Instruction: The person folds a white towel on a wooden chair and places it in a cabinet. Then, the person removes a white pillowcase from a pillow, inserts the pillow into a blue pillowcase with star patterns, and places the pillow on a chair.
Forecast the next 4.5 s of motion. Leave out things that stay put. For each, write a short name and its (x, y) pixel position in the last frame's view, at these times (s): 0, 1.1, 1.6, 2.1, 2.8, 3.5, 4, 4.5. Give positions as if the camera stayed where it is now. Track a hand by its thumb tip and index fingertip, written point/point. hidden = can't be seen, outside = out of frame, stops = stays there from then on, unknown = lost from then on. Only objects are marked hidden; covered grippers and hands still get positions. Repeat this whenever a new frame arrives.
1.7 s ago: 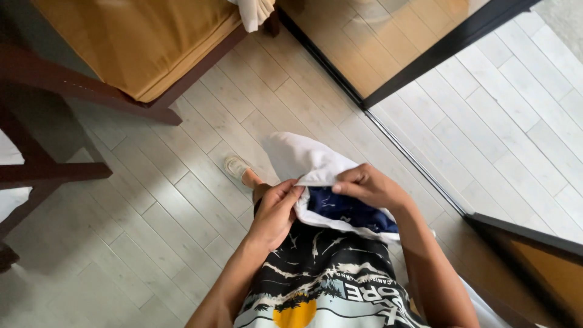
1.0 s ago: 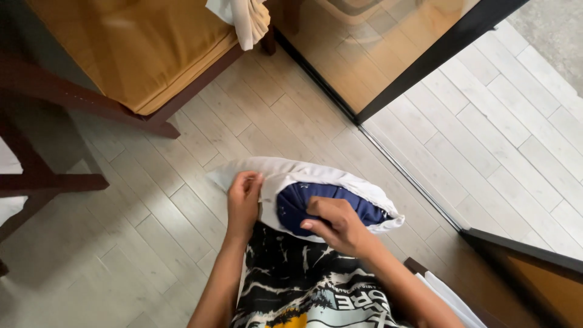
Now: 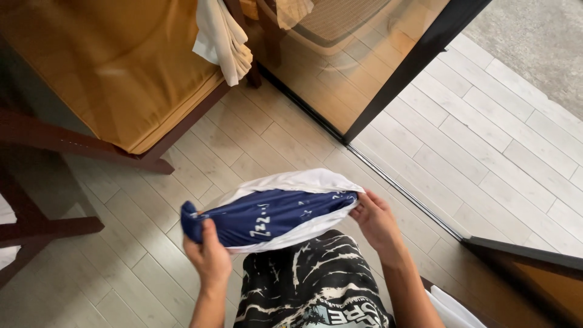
white pillowcase: (291, 182) (270, 188) (214, 168) (210, 154) (281, 199) (272, 199) (254, 209) (254, 225)
blue star-patterned pillow: (269, 215) (266, 229) (262, 204) (273, 179) (322, 238) (320, 247) (320, 223) (307, 239)
left hand: (209, 224)/(206, 215) (289, 216)/(288, 221) (245, 154)/(251, 162) (270, 185)/(276, 185) (255, 213)/(277, 214) (249, 208)/(257, 209) (237, 199)/(248, 197) (267, 204)/(263, 200)
right hand: (360, 193)/(348, 189) (350, 188)/(351, 182) (258, 221)/(261, 144) (273, 176)/(263, 158) (323, 236)/(302, 217) (323, 260)/(293, 239) (318, 237)/(311, 223) (302, 314)/(271, 305)

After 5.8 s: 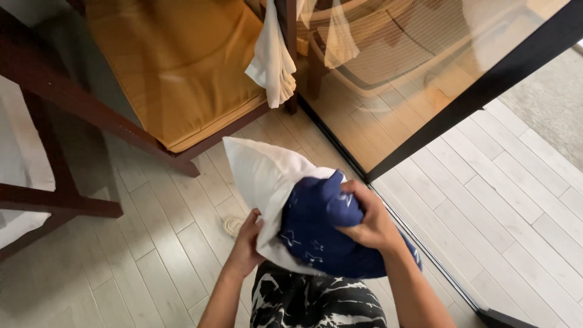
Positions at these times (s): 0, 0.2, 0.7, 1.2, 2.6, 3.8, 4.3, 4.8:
white pillowcase: (269, 182) (287, 169) (295, 216) (273, 232) (272, 245) (274, 252) (269, 250) (266, 219)
blue star-patterned pillow: (332, 232) (349, 235) (346, 267) (357, 234) (355, 249) (366, 238) (382, 238) (370, 225)
left hand: (260, 222)/(268, 210) (266, 220)/(267, 196) (293, 216)/(290, 220) (258, 229)/(262, 228) (290, 262)/(290, 244) (301, 220)/(299, 233) (306, 235)/(316, 232) (266, 243)/(268, 245)
right hand: (330, 224)/(334, 198) (332, 259)/(324, 238) (327, 293)/(310, 273) (353, 233)/(362, 208) (340, 191)/(354, 201) (326, 267)/(320, 263) (338, 263)/(343, 215) (350, 239)/(341, 218)

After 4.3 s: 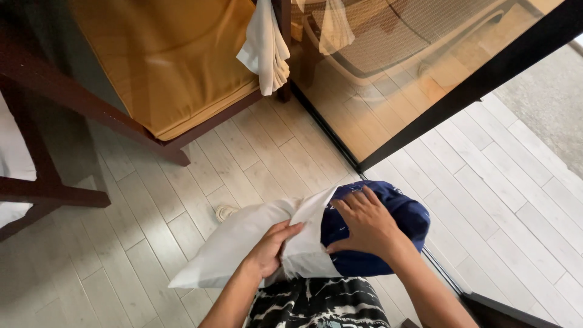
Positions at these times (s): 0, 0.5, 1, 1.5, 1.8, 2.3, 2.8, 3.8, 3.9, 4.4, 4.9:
white pillowcase: (260, 241) (257, 210) (264, 215) (253, 236) (255, 230) (243, 187) (240, 235) (264, 245) (268, 239) (238, 218) (254, 211)
blue star-patterned pillow: (372, 228) (360, 216) (352, 236) (345, 232) (336, 237) (357, 173) (350, 239) (352, 240) (360, 229) (348, 227) (351, 231)
left hand: (297, 226)/(307, 223) (257, 234)/(259, 236) (257, 183)/(258, 175) (238, 236)/(230, 229) (267, 190)/(265, 193) (275, 191)/(274, 180) (262, 238)/(259, 222) (271, 211)/(271, 215) (272, 211)/(273, 207) (307, 281)/(303, 256) (247, 242)/(240, 220)
right hand: (328, 253)/(334, 206) (340, 230)/(332, 209) (324, 294)/(314, 276) (326, 276)/(314, 266) (303, 319)/(301, 315) (350, 271)/(345, 248) (330, 249)/(322, 220) (348, 278)/(335, 263) (361, 275)/(349, 253) (340, 166)/(339, 160) (326, 195)/(335, 194)

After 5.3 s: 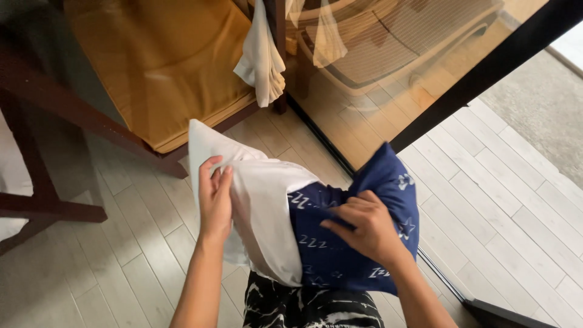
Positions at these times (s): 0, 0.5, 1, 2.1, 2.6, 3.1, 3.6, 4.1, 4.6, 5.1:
white pillowcase: (257, 205) (284, 213) (265, 184) (239, 240) (247, 230) (258, 187) (268, 227) (278, 243) (236, 223) (262, 231)
blue star-patterned pillow: (353, 232) (395, 225) (373, 228) (368, 250) (362, 255) (355, 228) (384, 219) (378, 221) (335, 239) (376, 236)
left hand: (234, 174)/(229, 160) (287, 261)/(288, 252) (243, 231)/(236, 227) (249, 231)/(251, 230) (240, 265)/(245, 258) (225, 187)/(217, 181) (259, 197)/(249, 192) (270, 221)/(276, 224) (269, 248)/(274, 215) (216, 248)/(209, 238)
right hand: (323, 224)/(331, 217) (357, 202)/(359, 197) (344, 247)/(349, 236) (356, 220)/(354, 209) (332, 192)/(331, 197) (333, 207)/(340, 194) (311, 259)/(308, 251) (343, 268)/(337, 256) (325, 245)/(317, 229) (351, 241)/(334, 219)

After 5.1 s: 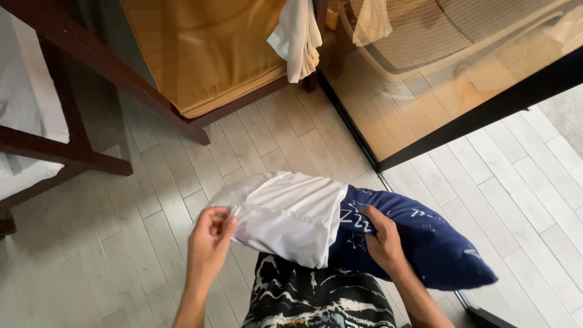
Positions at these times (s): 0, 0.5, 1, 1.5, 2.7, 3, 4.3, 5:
white pillowcase: (282, 214) (302, 195) (285, 219) (288, 248) outside outside outside outside
blue star-patterned pillow: (401, 239) (414, 255) (397, 260) (382, 250) outside outside outside outside
left hand: (235, 224)/(230, 213) (266, 224)/(270, 213) (261, 185)/(246, 179) (259, 213)/(266, 223) outside outside outside outside
right hand: (373, 240)/(358, 215) (392, 229)/(382, 211) (360, 262)/(350, 244) (369, 259)/(356, 245) outside outside outside outside

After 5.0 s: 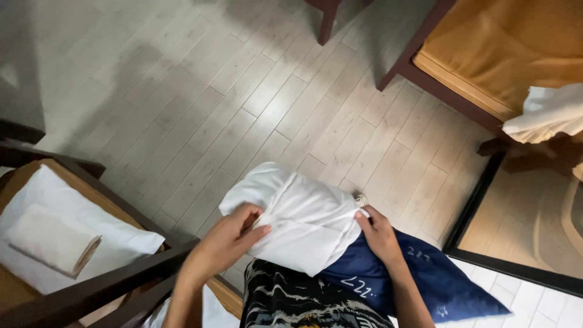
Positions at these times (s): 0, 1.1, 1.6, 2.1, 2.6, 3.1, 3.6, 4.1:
white pillowcase: (291, 217) (317, 218) (321, 215) (356, 197) (341, 211) (339, 217) (327, 220) (366, 225)
blue star-patterned pillow: (401, 275) (407, 269) (420, 271) (434, 288) (425, 294) (432, 292) (433, 281) (425, 289)
left hand: (267, 226)/(264, 216) (285, 238)/(278, 214) (270, 239)/(253, 231) (301, 189)/(301, 193) (296, 177)/(282, 179) (286, 209)/(287, 204) (315, 175)/(299, 169) (350, 224)/(334, 225)
right hand: (355, 215)/(354, 215) (379, 229)/(381, 226) (374, 227)/(380, 226) (402, 230)/(406, 231) (382, 248)/(391, 246) (382, 241)/(389, 237) (355, 273)/(359, 261) (415, 244)/(432, 200)

